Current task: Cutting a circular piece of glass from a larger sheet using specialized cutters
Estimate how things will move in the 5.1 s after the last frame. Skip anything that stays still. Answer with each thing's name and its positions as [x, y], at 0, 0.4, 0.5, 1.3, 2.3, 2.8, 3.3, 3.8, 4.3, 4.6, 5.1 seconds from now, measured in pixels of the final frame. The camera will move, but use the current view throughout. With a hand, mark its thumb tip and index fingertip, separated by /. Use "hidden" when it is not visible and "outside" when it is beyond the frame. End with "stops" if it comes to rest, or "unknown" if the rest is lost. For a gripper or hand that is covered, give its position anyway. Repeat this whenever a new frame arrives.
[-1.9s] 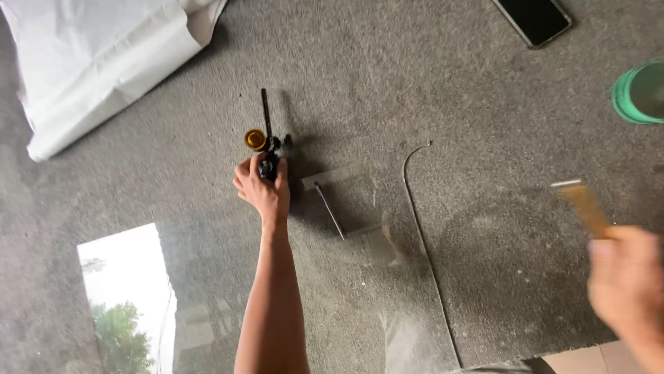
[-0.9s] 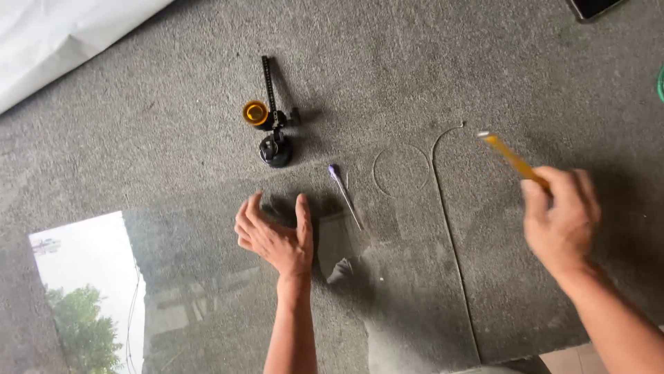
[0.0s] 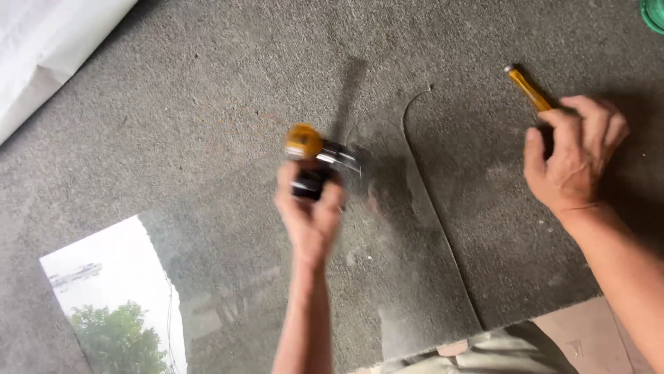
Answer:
black circle glass cutter with suction base and amber cap: [322, 158] [435, 212] [433, 212] [440, 209] [439, 201] [428, 193] [405, 183] [427, 187] [440, 210] [437, 208] [435, 207]
left hand: [320, 174]/[314, 174] [430, 235]/[422, 222] [427, 231]/[419, 216] [413, 233]/[394, 194] [407, 223]/[382, 194] [396, 219]/[379, 192] [395, 217]/[374, 193] [397, 222]/[380, 192] [406, 219]/[380, 195] [415, 223]/[382, 188] [402, 218]/[384, 191]
right hand: [533, 132]/[544, 120] [470, 165]/[475, 163] [473, 165]/[479, 164] [505, 182]/[507, 182] [488, 154]/[484, 157] [465, 127]/[467, 123] [383, 115]/[381, 104] [444, 123]/[448, 118] [501, 185]/[503, 184] [499, 182]/[501, 180] [494, 183]/[496, 182]

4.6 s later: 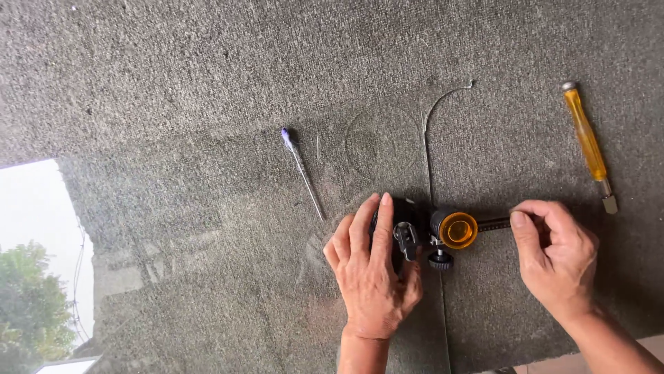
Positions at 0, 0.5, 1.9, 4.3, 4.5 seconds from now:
black circle glass cutter with suction base and amber cap: [440, 231] [438, 229] [407, 233] [432, 222] [432, 222]
left hand: [420, 252]/[387, 199] [406, 246]/[387, 202] [393, 255]/[386, 201] unknown
right hand: [519, 215]/[518, 212] [514, 216]/[515, 214] [395, 260]/[400, 235] [499, 239]/[510, 220] [504, 238]/[509, 230]

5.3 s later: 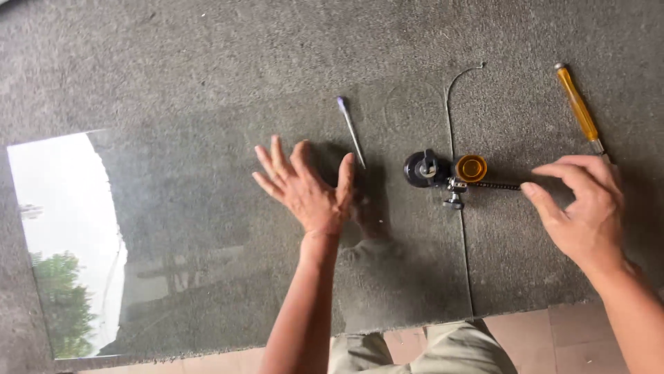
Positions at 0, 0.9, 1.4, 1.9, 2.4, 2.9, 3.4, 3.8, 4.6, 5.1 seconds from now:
black circle glass cutter with suction base and amber cap: [454, 175] [454, 175] [454, 175] [454, 175] [454, 175] [454, 175] [454, 175] [454, 175] [460, 174] [422, 189]
thin metal swab with purple tip: [352, 132] [391, 95] [466, 144] [480, 139] [417, 188] [461, 221] [379, 235] [345, 207] stops
left hand: [348, 158]/[302, 142] [275, 204]/[231, 200] [272, 201]/[223, 198] [274, 199]/[224, 199] [278, 201]/[228, 198] [278, 201]/[229, 198] [275, 202]/[224, 199] [278, 202]/[225, 199] stops
right hand: [529, 187]/[538, 177] [413, 105]/[405, 99] [492, 139]/[493, 143] [505, 134]/[503, 141] [436, 210]/[430, 210] [462, 242]/[457, 246] [389, 252]/[394, 269] [418, 220]/[414, 230] [490, 187]/[500, 184] [414, 227]/[425, 246]

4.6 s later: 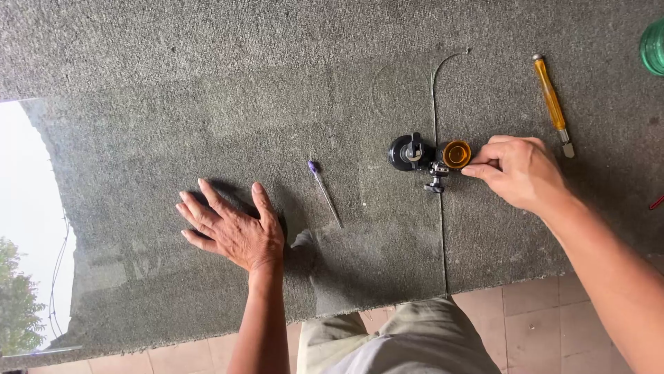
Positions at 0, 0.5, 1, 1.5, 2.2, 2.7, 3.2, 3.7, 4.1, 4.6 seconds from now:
black circle glass cutter with suction base and amber cap: [438, 160] [403, 174] [384, 208] [396, 140] [440, 148] [435, 159] [422, 159] [420, 173] [418, 175] [447, 232]
yellow-handled glass cutter: [553, 106] [553, 106] [553, 106] [553, 106] [553, 106] [553, 106] [553, 106] [553, 106] [553, 106] [539, 103]
left hand: [258, 186]/[199, 183] [259, 186]/[199, 183] [255, 185]/[195, 184] [254, 185]/[192, 185] [259, 184]/[195, 182] [262, 187]/[198, 184] [277, 186]/[206, 180] [412, 172]/[403, 131] [406, 180]/[400, 147] [440, 249]/[429, 230]
right hand: [465, 172]/[473, 170] [395, 211]/[405, 230] [392, 203]/[358, 164] [366, 143]/[380, 76] [454, 150]/[503, 125] [451, 164]/[496, 152] [451, 174]/[486, 152] [399, 150]/[404, 138] [394, 158]/[404, 145] [541, 122]/[566, 121]

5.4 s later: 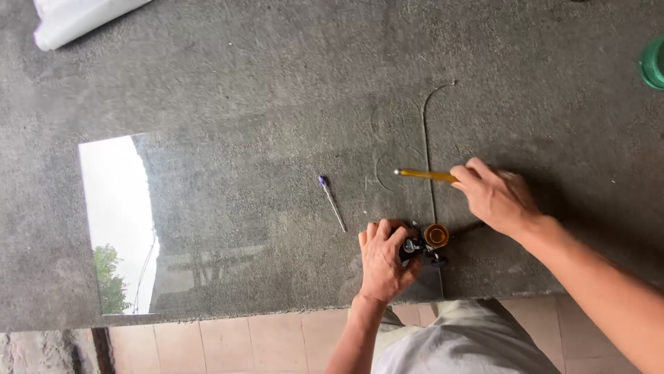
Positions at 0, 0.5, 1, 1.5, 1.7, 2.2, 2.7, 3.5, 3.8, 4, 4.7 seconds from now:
black circle glass cutter with suction base and amber cap: [430, 244] [428, 242] [424, 226] [426, 226] [427, 228] [431, 232] [437, 234] [415, 201] [425, 210] [439, 223] [429, 237]
yellow-handled glass cutter: [444, 177] [518, 149] [521, 153] stops
left hand: [415, 260]/[411, 239] [416, 254]/[416, 236] [416, 239]/[403, 210] [410, 233]/[394, 203] [406, 231]/[395, 204] [389, 210]/[393, 198] [388, 208]/[395, 196] [385, 210]/[386, 196] [386, 215]/[389, 200] [394, 216]/[393, 200] [393, 218]/[393, 201]
right hand: [456, 181]/[459, 176] [513, 176]/[515, 165] [461, 232]/[469, 219] [475, 220]/[476, 217] [485, 214]/[480, 209] [493, 216]/[489, 216] [500, 217]/[497, 220] [422, 136]/[418, 132] [452, 149]/[449, 146] [493, 191]/[489, 191] [490, 228]/[487, 228]

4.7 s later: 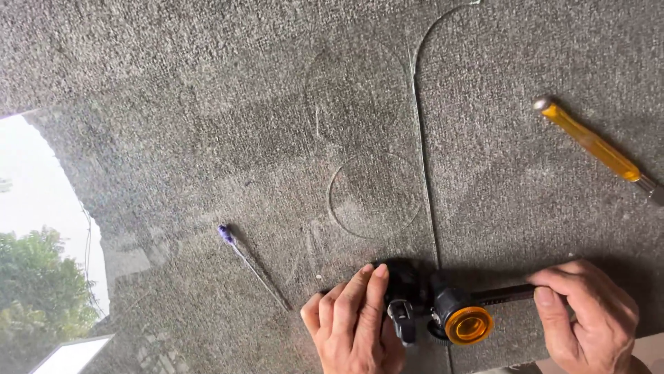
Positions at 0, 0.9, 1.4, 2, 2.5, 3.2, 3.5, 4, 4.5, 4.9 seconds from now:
black circle glass cutter with suction base and amber cap: [444, 309] [450, 295] [419, 296] [433, 290] [444, 294] stops
thin metal swab with purple tip: [254, 267] [254, 267] [254, 267] [254, 267] [252, 267] [497, 221] [482, 266] [481, 238] [428, 231] [430, 208]
left hand: [385, 314]/[380, 268] [396, 312]/[385, 266] [408, 316]/[385, 273] [410, 323]/[387, 276] outside [157, 233]/[74, 239] [170, 197]/[84, 205] [188, 186]/[99, 191] [183, 188]/[100, 193] [179, 196]/[89, 206]
right hand: [545, 287]/[534, 278] [490, 324]/[503, 303] [395, 354]/[401, 325] [394, 286]/[447, 323] [269, 294]/[276, 287] [553, 240]/[530, 238] [538, 252]/[555, 271] [548, 250]/[529, 254] [483, 228]/[487, 245] [513, 197]/[524, 227]

